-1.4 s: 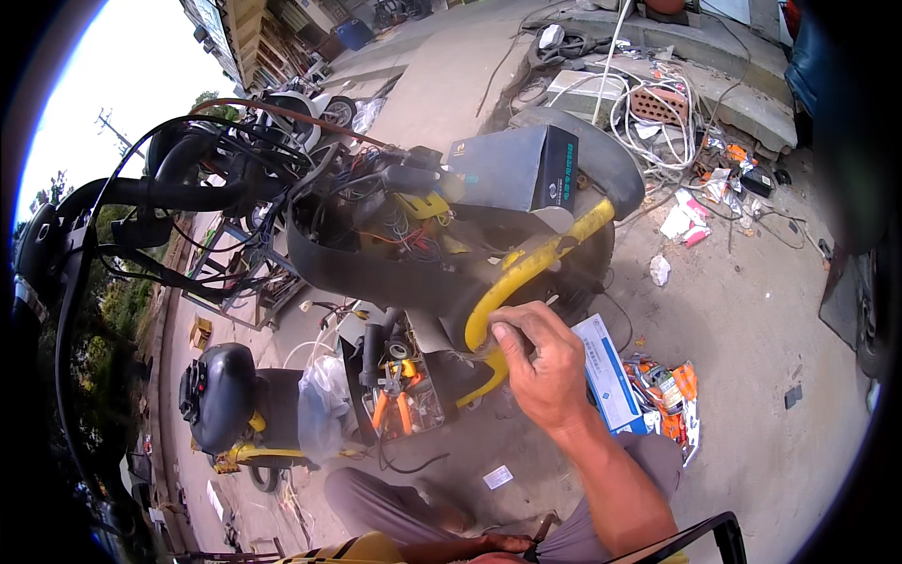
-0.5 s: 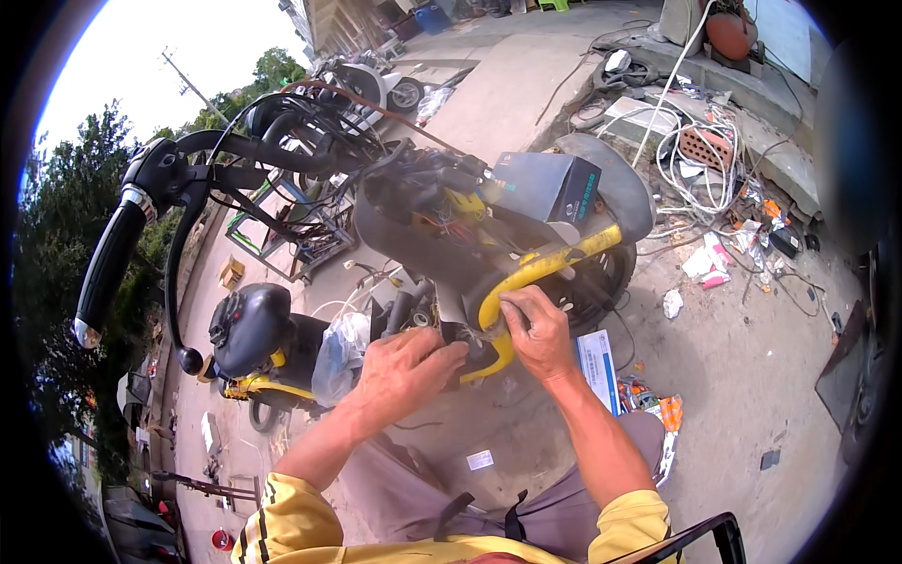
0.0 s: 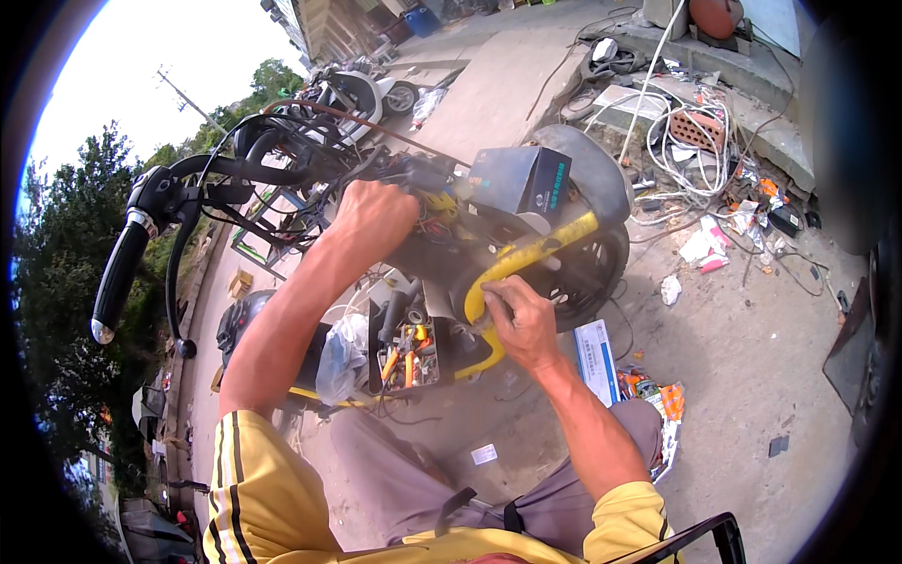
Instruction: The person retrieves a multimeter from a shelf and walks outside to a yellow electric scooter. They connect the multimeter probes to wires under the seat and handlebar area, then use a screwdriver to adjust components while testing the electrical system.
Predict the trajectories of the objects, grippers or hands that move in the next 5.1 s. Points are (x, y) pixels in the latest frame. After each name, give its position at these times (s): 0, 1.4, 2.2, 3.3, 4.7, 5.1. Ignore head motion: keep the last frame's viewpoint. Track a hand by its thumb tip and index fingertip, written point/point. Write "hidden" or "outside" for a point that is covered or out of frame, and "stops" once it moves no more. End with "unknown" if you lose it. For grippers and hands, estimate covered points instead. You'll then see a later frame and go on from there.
clear plastic bag: (342, 357) (342, 357) (342, 357) (351, 352) (369, 343) (368, 341)
left hand: (392, 221)/(390, 222) (421, 278)/(429, 286) (361, 350)/(369, 351) (378, 360)/(380, 357) (340, 389)/(341, 404) (325, 367)/(334, 363)
right hand: (490, 294)/(488, 287) (479, 296)/(478, 287) (476, 331)/(476, 321) (524, 421)/(527, 414) (392, 360)/(392, 350) (382, 380)/(388, 379)

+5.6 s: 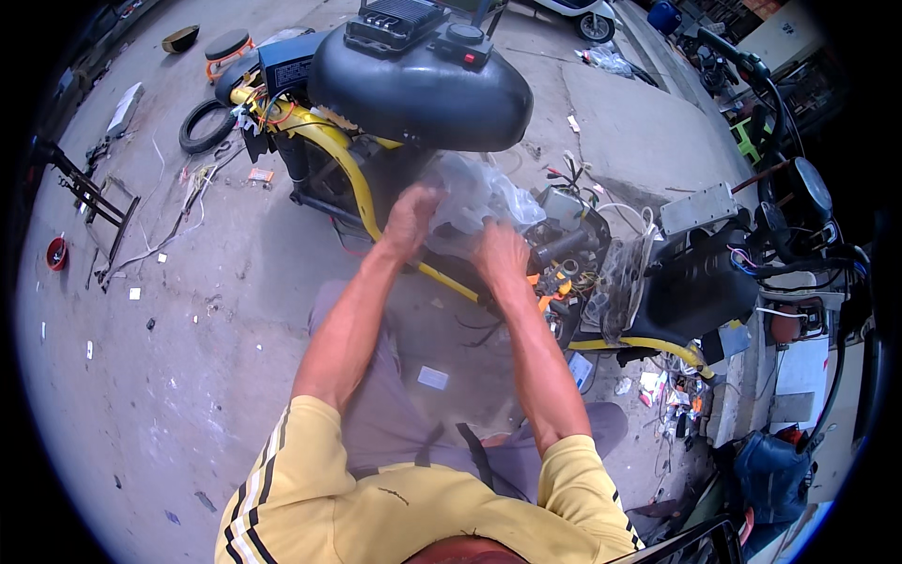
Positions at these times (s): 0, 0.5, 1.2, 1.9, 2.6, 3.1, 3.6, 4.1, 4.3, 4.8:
clear plastic bag: (476, 197) (464, 188) (466, 189) (466, 191) (457, 203) (472, 194) (482, 201) (479, 188) stops
blue digital multimeter: hidden hidden hidden hidden (415, 206) (395, 231) (418, 202) (436, 217) (442, 211) (433, 207)
left hand: (429, 190)/(446, 178) (445, 212)/(455, 193) (445, 211)/(440, 197) (443, 211)/(438, 212) (439, 242)/(436, 211) (394, 262)/(380, 229) (371, 212)/(408, 215) (400, 232)/(414, 238) (410, 230)/(422, 231) (411, 227)/(424, 229)
right hand: (479, 240)/(483, 229) (459, 215)/(481, 188) (467, 185)/(468, 187) (462, 180)/(467, 187) (486, 174)/(476, 179) (498, 177)/(501, 182) (469, 184)/(485, 184) (441, 220)/(452, 213) (433, 220)/(442, 216) (435, 215)/(436, 212)

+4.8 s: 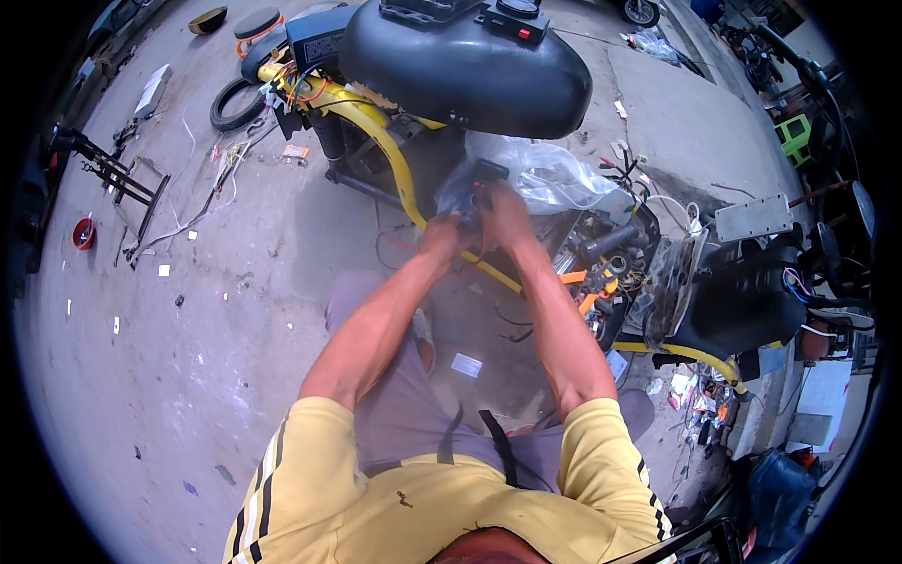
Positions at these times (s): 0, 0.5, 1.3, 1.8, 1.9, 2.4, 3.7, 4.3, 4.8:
test probe with red lead: hidden hidden hidden hidden hidden hidden (489, 325) (488, 379) (508, 388)
test probe with black lead: hidden hidden hidden hidden hidden hidden (478, 309) (470, 328) (453, 296)
left hand: (453, 211)/(467, 214) (455, 211)/(468, 214) (455, 212)/(467, 215) (467, 207)/(462, 199) (460, 215)/(449, 197) (479, 250)/(466, 253) (509, 364)/(516, 354) (439, 294)/(463, 292) (465, 303)/(484, 299)
right hand: (479, 201)/(480, 197) (488, 204)/(481, 199) (487, 209)/(478, 200) (478, 265)/(485, 251) (460, 289)/(468, 275) (460, 317)/(479, 302) (483, 289)/(458, 268) (488, 366)/(483, 327) (511, 378)/(509, 361)

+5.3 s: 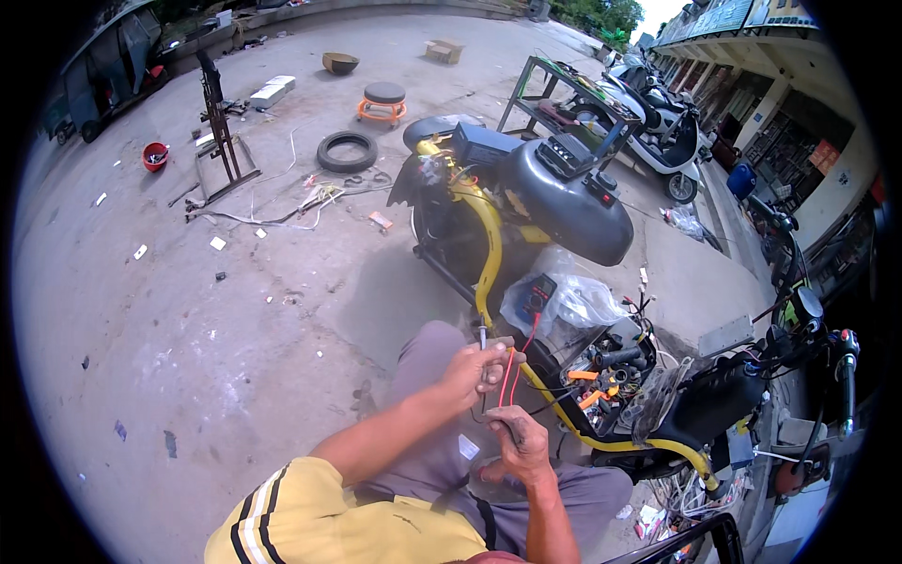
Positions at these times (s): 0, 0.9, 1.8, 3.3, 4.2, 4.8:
test probe with red lead: (510, 430) (511, 275) hidden hidden hidden hidden
test probe with black lead: (483, 345) (514, 326) (467, 217) (465, 208) (467, 216) (469, 217)
left hand: (502, 348)/(514, 350) (501, 332)/(504, 317) (473, 221)/(477, 213) (480, 208)/(481, 206) (491, 213)/(485, 212) (490, 215)/(484, 214)
right hand: (497, 424)/(494, 410) (510, 282)/(511, 267) (494, 213)/(503, 208) (498, 217)/(504, 211) (500, 220)/(502, 216) (504, 224)/(507, 218)

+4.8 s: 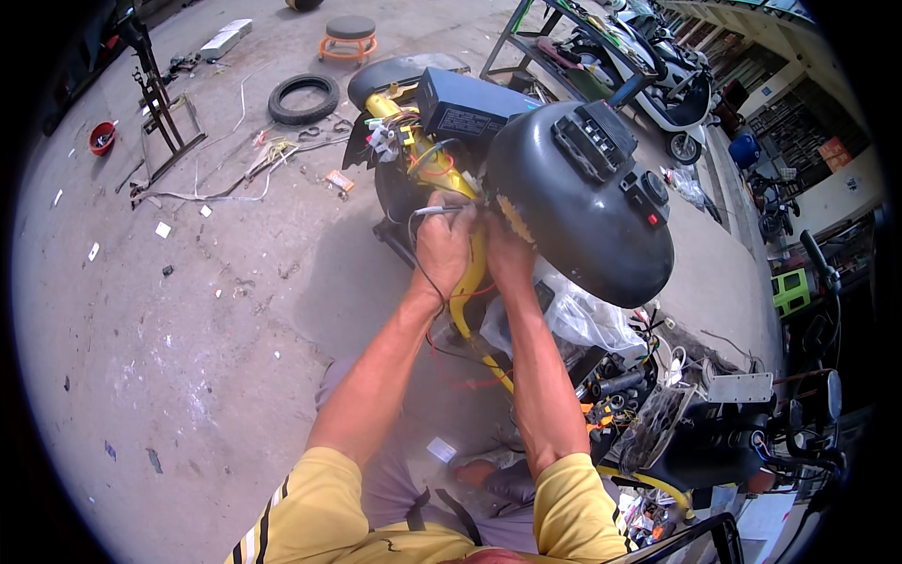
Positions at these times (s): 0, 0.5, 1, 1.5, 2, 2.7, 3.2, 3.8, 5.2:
test probe with red lead: hidden hidden hidden hidden (511, 331) (657, 518) (689, 504) (692, 498) (701, 509)
test probe with black lead: (440, 210) (441, 211) (440, 205) (446, 208) (418, 186) (413, 169) (416, 175) (412, 171) (423, 181)
left hand: (471, 209)/(463, 205) (471, 206)/(465, 205) (471, 203)/(465, 202) (473, 205)/(463, 202) (446, 186)/(441, 184) (447, 168)/(440, 164) (446, 168)/(440, 163) (444, 169)/(437, 161) (458, 182)/(446, 180)
right hand: (490, 215)/(494, 206) (491, 214)/(493, 206) (488, 213)/(491, 203) (487, 216)/(488, 207) (506, 352)/(512, 327) (668, 507)/(681, 495) (704, 489)/(709, 482) (706, 481)/(712, 481) (715, 493)/(719, 489)

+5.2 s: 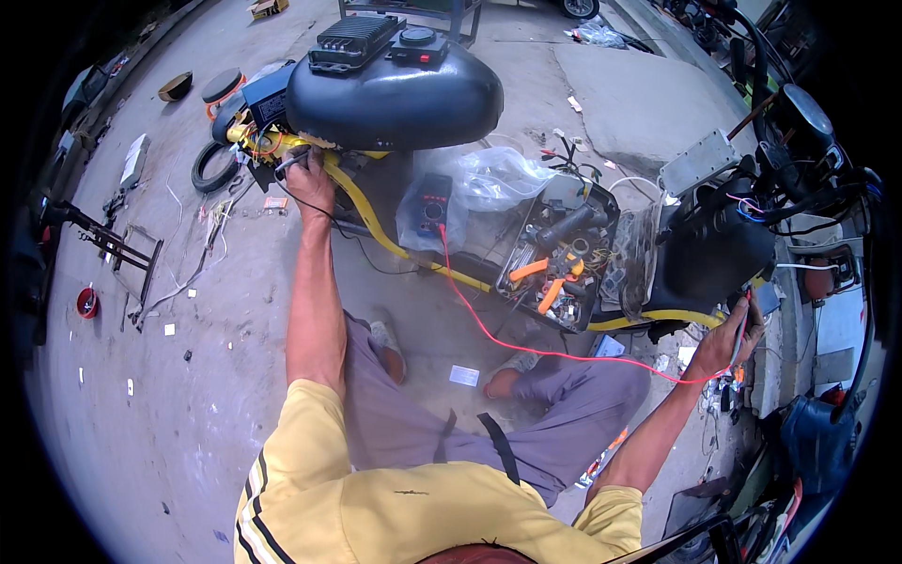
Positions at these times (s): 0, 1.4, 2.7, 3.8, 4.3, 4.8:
test probe with red lead: (741, 329) (750, 329) (754, 330) (577, 321) (542, 299) (542, 296)
test probe with black lead: (293, 161) (301, 158) (304, 154) (431, 230) (455, 246) (456, 244)
left hand: (317, 144)/(311, 149) (324, 145)/(324, 148) (322, 146)/(316, 146) (450, 225)/(454, 218) (470, 243)/(482, 240) (472, 242)/(481, 240)
right hand: (747, 303)/(751, 297) (754, 304)/(754, 298) (755, 307)/(757, 302) (570, 297)/(563, 283) (528, 274)/(525, 264) (528, 272)/(525, 262)

